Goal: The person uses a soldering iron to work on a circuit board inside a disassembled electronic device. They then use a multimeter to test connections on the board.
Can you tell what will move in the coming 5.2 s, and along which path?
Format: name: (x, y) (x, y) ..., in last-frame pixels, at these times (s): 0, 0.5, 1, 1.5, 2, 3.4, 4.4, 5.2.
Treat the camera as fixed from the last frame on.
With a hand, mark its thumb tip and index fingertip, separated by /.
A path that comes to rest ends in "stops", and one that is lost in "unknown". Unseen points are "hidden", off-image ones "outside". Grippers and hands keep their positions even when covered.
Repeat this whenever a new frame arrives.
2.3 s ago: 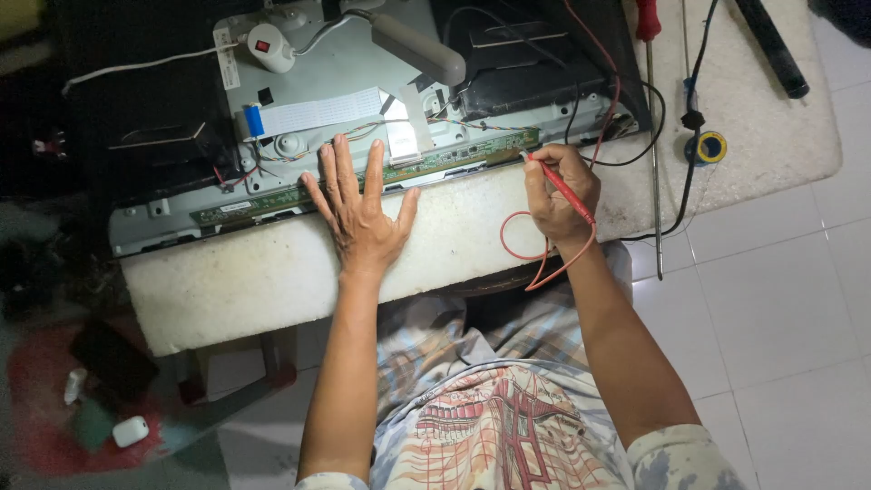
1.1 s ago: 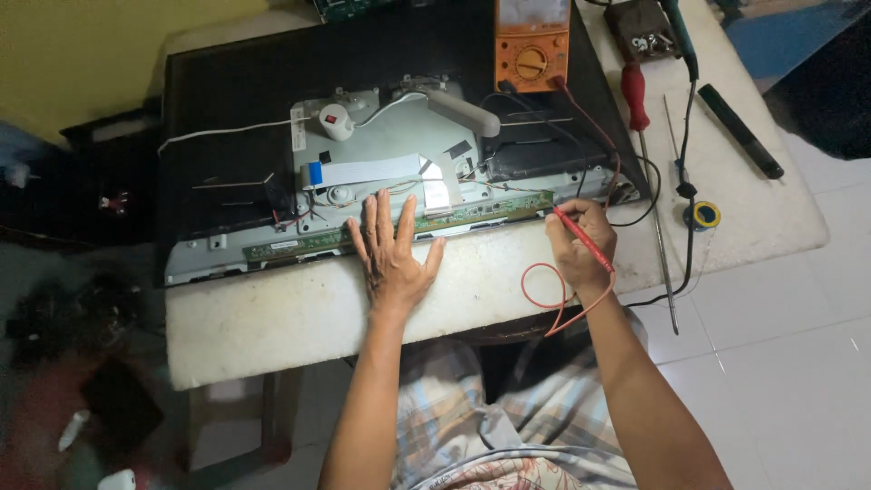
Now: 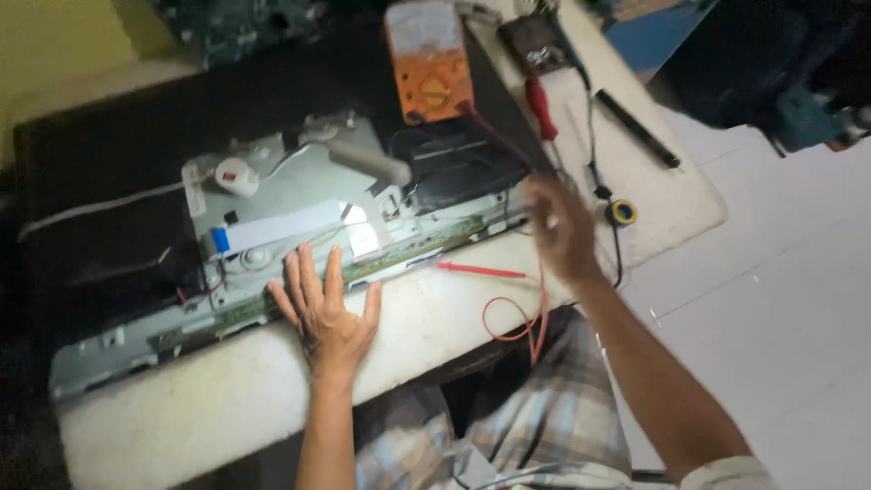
teal-handled soldering iron: (557, 30) (552, 95) (547, 164) (542, 235) (548, 245) (546, 248) (549, 248) (554, 246)

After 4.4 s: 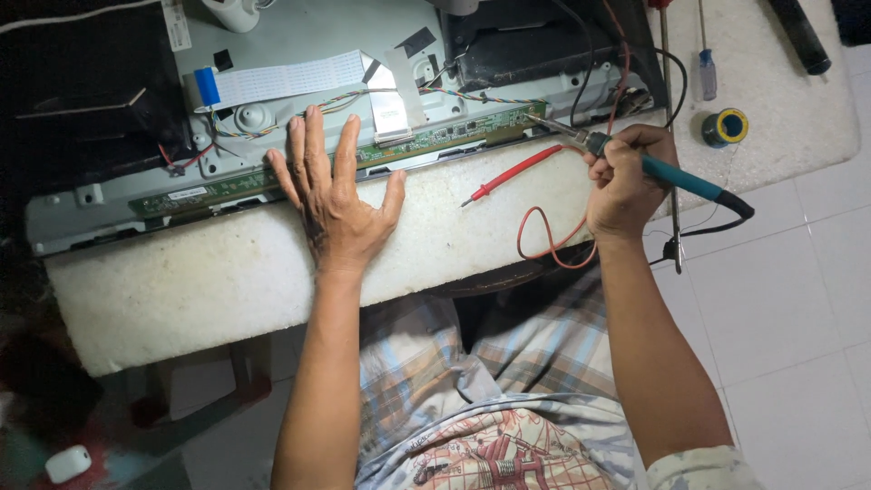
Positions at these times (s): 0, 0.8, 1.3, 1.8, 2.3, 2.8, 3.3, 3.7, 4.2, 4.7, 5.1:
teal-handled soldering iron: (633, 159) (642, 157) (641, 156) (631, 161) (631, 160) (651, 155) (640, 163) (635, 164) stops
right hand: (611, 141)/(616, 141) (626, 139)/(630, 135) (628, 135)/(636, 135) (611, 139)/(618, 140) (610, 142)/(615, 142) (645, 132)/(642, 136) (624, 148)/(630, 150) (615, 146)/(621, 147) stops

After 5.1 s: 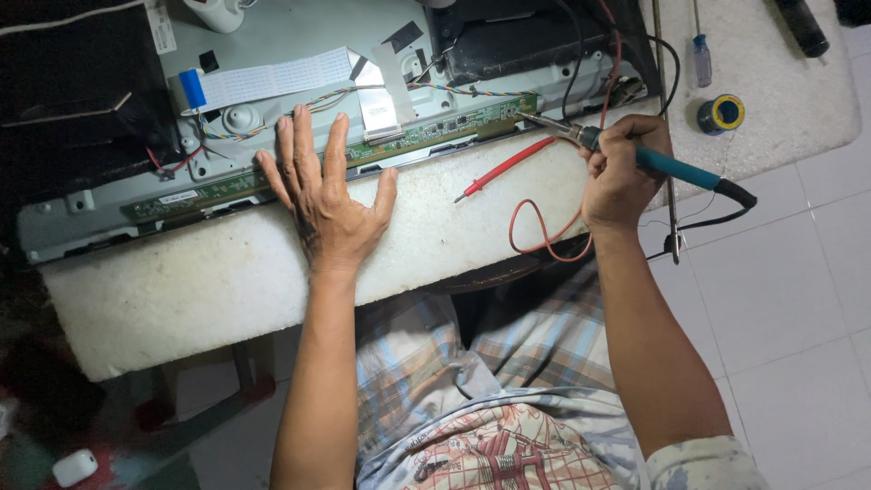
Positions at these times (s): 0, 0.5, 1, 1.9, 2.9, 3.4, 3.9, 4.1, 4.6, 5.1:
teal-handled soldering iron: (627, 152) (630, 143) (628, 155) (640, 159) (648, 143) (647, 149) (644, 152) (642, 151) (641, 151) (607, 158)
right hand: (609, 131)/(613, 134) (621, 123)/(626, 122) (607, 137)/(615, 137) (623, 133)/(625, 138) (642, 125)/(645, 134) (647, 121)/(645, 130) (641, 124)/(637, 134) (636, 123)/(634, 134) (632, 123)/(631, 131) (593, 132)/(595, 137)

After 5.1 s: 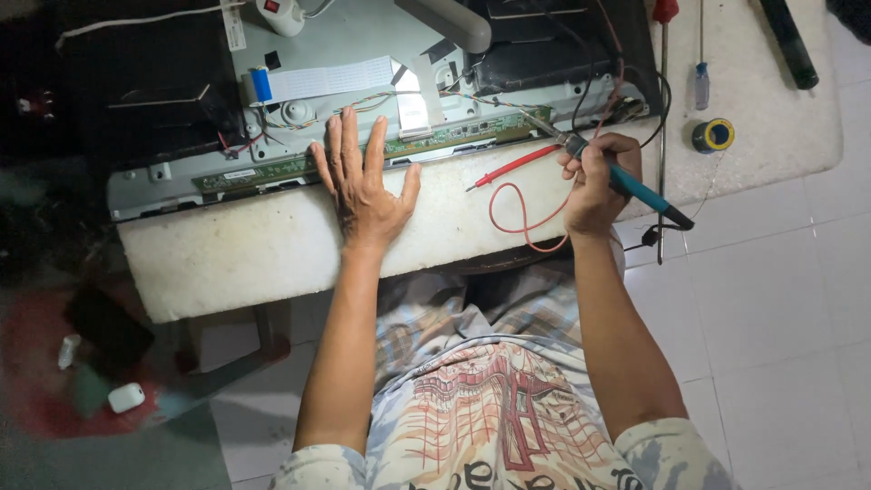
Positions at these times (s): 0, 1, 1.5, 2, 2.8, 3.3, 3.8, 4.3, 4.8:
right hand: (594, 145)/(596, 148) (580, 150)/(582, 153) (579, 151)/(581, 156) (597, 146)/(598, 151) (593, 152)/(597, 154) (610, 144)/(609, 148) stops

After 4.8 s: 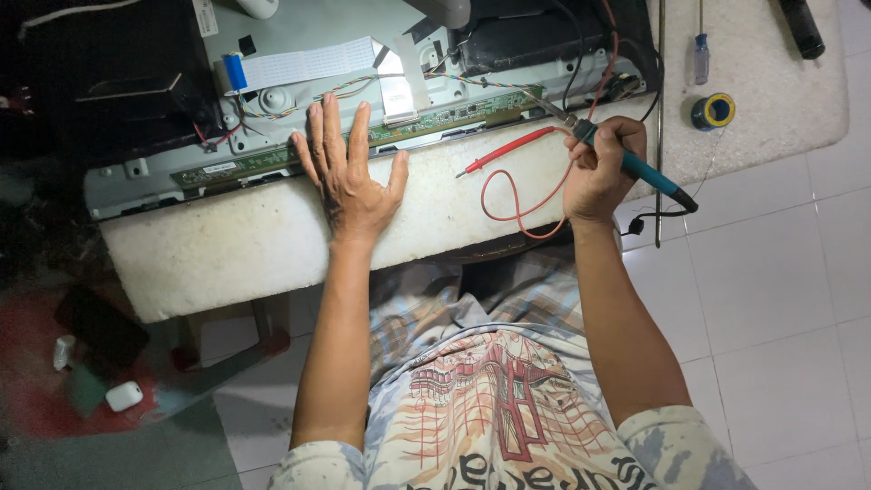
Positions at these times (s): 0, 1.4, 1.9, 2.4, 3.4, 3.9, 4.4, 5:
teal-handled soldering iron: (611, 150) (610, 148) (610, 148) (610, 148) (606, 147) (589, 151) (583, 149) (594, 154)
right hand: (605, 127)/(603, 130) (604, 127)/(602, 130) (604, 128)/(602, 131) (605, 127)/(602, 130) (597, 124)/(596, 128) (570, 130)/(571, 132) (563, 127)/(564, 131) (573, 131)/(573, 134)

